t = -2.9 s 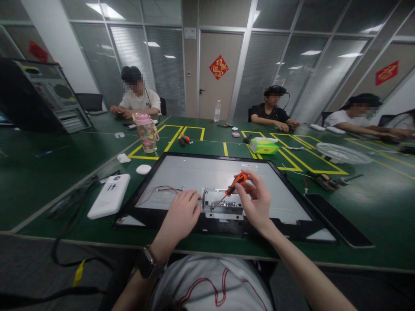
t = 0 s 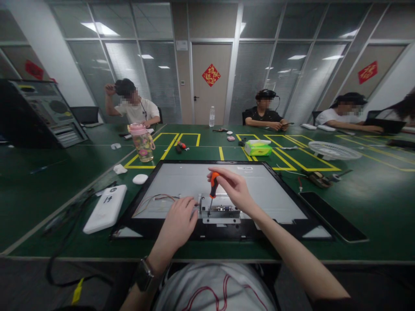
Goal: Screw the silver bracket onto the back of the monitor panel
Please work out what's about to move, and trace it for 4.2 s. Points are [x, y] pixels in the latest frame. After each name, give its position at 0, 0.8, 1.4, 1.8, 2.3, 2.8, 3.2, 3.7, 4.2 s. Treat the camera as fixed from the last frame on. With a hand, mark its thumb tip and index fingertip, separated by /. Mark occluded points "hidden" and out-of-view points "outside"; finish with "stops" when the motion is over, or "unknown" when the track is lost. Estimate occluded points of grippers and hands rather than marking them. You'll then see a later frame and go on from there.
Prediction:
right hand: [217, 178]/[208, 172] [211, 183]/[206, 172] [216, 182]/[214, 181] [217, 190]/[210, 183] [212, 187]/[207, 176] [215, 185]/[216, 181] [221, 180]/[216, 180] [220, 193]/[216, 191] [216, 188]/[212, 180]

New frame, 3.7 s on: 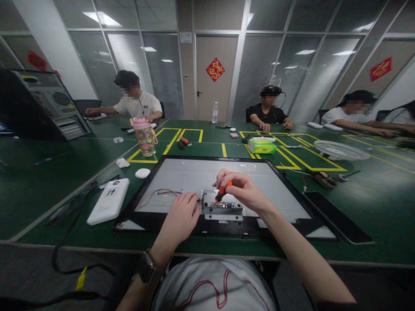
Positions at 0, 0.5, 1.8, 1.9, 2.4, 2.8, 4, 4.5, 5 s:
right hand: [225, 189]/[220, 187] [220, 185]/[216, 177] [225, 175]/[215, 169] [225, 174]/[215, 167] [222, 178]/[217, 174] [227, 173]/[217, 170] [222, 177]/[217, 170] [223, 178]/[221, 175] [225, 174]/[220, 176]

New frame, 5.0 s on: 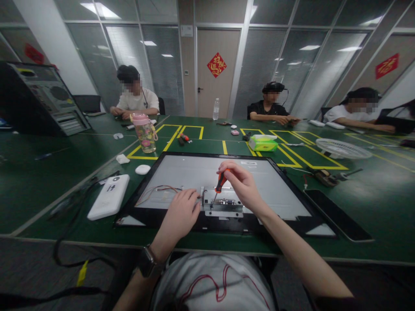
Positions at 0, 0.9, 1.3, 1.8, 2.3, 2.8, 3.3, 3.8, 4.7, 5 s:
right hand: [225, 171]/[220, 173] [221, 177]/[218, 176] [224, 174]/[217, 169] [219, 180]/[218, 178] [228, 171]/[218, 169] [222, 180]/[216, 174] [226, 176]/[222, 175] [224, 177]/[221, 175] [229, 170]/[218, 164] [223, 177]/[225, 176]

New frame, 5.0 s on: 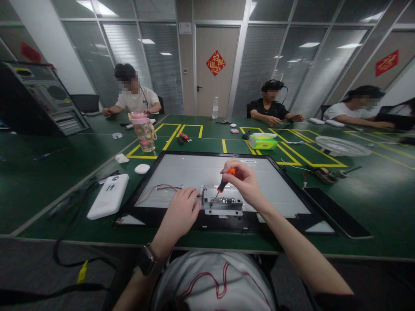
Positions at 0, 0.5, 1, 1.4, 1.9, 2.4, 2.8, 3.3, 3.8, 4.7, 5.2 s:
right hand: [223, 175]/[224, 175] [222, 176]/[224, 175] [227, 171]/[223, 167] [233, 167]/[222, 167] [232, 167]/[223, 161] [232, 168]/[224, 158] [231, 170]/[222, 164] [234, 170]/[223, 162] [232, 170]/[224, 162] [229, 170]/[221, 160] [228, 173]/[222, 158]

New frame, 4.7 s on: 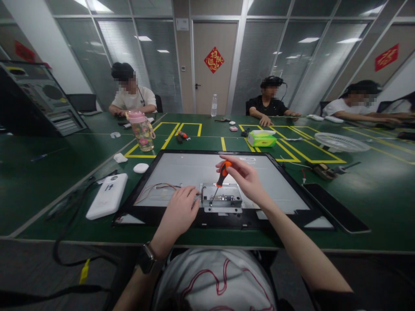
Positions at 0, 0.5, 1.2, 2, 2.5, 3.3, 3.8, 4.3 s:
right hand: [227, 168]/[220, 158] [227, 170]/[221, 156] [229, 170]/[224, 168] [230, 167]/[221, 157] [228, 170]/[219, 164] [230, 170]/[221, 157] [225, 174]/[221, 163] [232, 174]/[226, 168]

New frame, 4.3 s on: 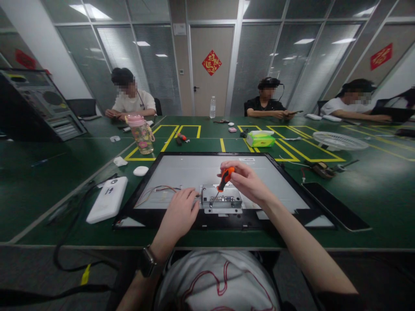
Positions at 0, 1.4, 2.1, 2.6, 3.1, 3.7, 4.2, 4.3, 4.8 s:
orange and black screwdriver: [222, 185] [222, 182] [222, 179] [239, 177] [235, 179] [234, 182] [239, 180] [240, 180] [243, 180]
right hand: [231, 175]/[225, 168] [226, 174]/[221, 159] [225, 173]/[224, 156] [238, 165]/[236, 154] [231, 170]/[229, 160] [234, 169]/[229, 166] [240, 169]/[237, 173] [242, 166]/[238, 174] [244, 164]/[245, 172]

